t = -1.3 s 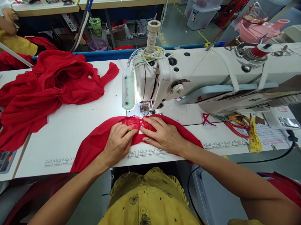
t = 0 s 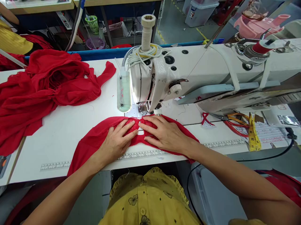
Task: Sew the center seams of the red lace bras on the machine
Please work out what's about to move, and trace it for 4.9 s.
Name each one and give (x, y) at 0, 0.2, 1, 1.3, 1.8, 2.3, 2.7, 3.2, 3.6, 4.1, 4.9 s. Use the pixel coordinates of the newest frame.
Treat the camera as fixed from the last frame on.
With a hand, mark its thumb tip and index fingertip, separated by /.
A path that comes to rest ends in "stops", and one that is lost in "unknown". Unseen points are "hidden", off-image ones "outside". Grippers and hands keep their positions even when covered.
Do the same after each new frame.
left hand: (129, 138)/(137, 131) (129, 137)/(137, 132) (129, 138)/(137, 132) (129, 138)/(137, 132) (137, 131)/(141, 125) (138, 132)/(137, 120) (138, 134)/(134, 120) (137, 134)/(139, 124) (137, 134)/(140, 124) (137, 133)/(141, 124) (138, 135)/(142, 127)
right hand: (146, 137)/(139, 125) (146, 137)/(140, 125) (145, 136)/(138, 124) (145, 137)/(141, 121) (146, 136)/(142, 132) (142, 136)/(142, 121) (144, 138)/(143, 120) (144, 138)/(144, 120) (144, 137)/(143, 121) (144, 137)/(143, 121) (149, 121)/(147, 113)

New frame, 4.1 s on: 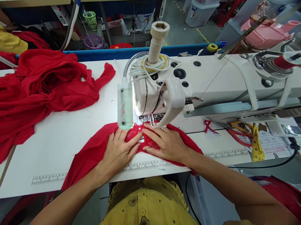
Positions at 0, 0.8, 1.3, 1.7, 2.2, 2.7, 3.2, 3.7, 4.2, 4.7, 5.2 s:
left hand: (137, 143)/(141, 132) (138, 145)/(142, 136) (138, 145)/(142, 137) (138, 145)/(142, 137) (138, 146)/(135, 130) (135, 146)/(137, 132) (134, 146)/(140, 134) (135, 151)/(142, 141) (132, 141)/(138, 133) (135, 142)/(137, 132) (135, 143)/(141, 134)
right hand: (145, 147)/(143, 129) (150, 129)/(148, 121) (142, 133)/(140, 130) (143, 129)/(145, 128) (142, 144)/(140, 131) (145, 144)/(143, 130) (145, 140)/(140, 129) (144, 144)/(140, 129) (141, 143)/(138, 130) (141, 150)/(139, 129) (140, 149)/(139, 128)

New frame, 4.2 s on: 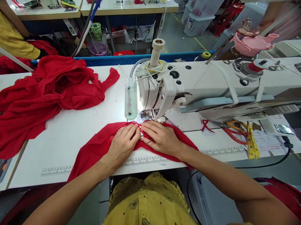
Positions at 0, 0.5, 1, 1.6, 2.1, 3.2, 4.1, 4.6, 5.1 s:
left hand: (134, 137)/(140, 130) (138, 138)/(139, 129) (137, 139)/(143, 131) (137, 139)/(141, 129) (138, 142)/(137, 126) (136, 143)/(140, 132) (137, 142)/(142, 132) (146, 158)/(145, 142) (148, 162)/(143, 142)
right hand: (143, 139)/(140, 127) (143, 145)/(141, 126) (142, 144)/(141, 126) (143, 143)/(142, 125) (144, 148)/(142, 125) (144, 148)/(142, 125) (145, 143)/(142, 129) (141, 127)/(140, 126) (144, 124)/(144, 124)

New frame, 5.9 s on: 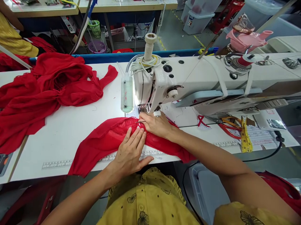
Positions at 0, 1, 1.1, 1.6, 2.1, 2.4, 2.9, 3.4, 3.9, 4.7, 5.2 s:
red lace bra with crisscross center: (138, 131) (138, 131) (138, 130) (138, 129) (138, 129) (138, 129) (137, 129) (137, 130) (137, 130) (122, 162) (122, 159)
left hand: (153, 156)/(147, 133) (135, 133)/(139, 124) (135, 133)/(137, 120) (136, 135)/(134, 117) (136, 135)/(134, 117) (136, 135)/(134, 119) (130, 131)/(134, 129) (128, 131)/(135, 130) (130, 132)/(135, 131) (129, 135)/(121, 136) (121, 140)/(122, 134)
right hand: (139, 118)/(141, 118) (140, 136)/(139, 122) (141, 138)/(139, 122) (141, 140)/(140, 122) (141, 140)/(140, 122) (141, 140)/(139, 125) (142, 139)/(138, 128) (142, 140)/(138, 129) (145, 133)/(141, 123) (137, 155)/(126, 153) (135, 137)/(134, 142)

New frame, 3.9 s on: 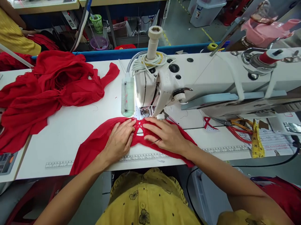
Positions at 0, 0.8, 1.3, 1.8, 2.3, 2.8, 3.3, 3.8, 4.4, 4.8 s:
red lace bra with crisscross center: (139, 133) (122, 169) (122, 164) (116, 168) (114, 147) (116, 145) (116, 143) (115, 139) stops
left hand: (131, 134)/(136, 133) (129, 140)/(121, 140) (121, 144)/(123, 137) (110, 147)/(112, 146) (138, 124)/(133, 121) (137, 131)/(140, 125) (135, 133)/(140, 125) (137, 128)/(141, 119) (137, 125)/(144, 116) (136, 124)/(141, 116)
right hand: (146, 136)/(143, 125) (137, 163)/(125, 160) (136, 142)/(135, 146) (124, 150)/(123, 153) (138, 137)/(144, 140) (142, 139)/(141, 132) (148, 132)/(141, 128) (150, 127)/(142, 122) (152, 127)/(143, 121) (153, 126)/(144, 122)

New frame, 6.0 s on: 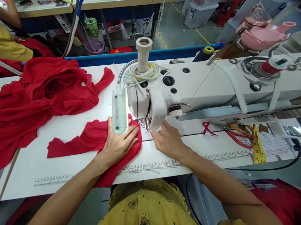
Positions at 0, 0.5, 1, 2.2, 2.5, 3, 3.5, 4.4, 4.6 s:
right hand: (156, 131)/(153, 134) (149, 130)/(152, 134) (155, 129)/(146, 128) (155, 129)/(149, 131) (155, 129)/(147, 129) (156, 129)/(148, 130) (155, 129)/(146, 128) (155, 130)/(148, 130) (155, 130)/(148, 131)

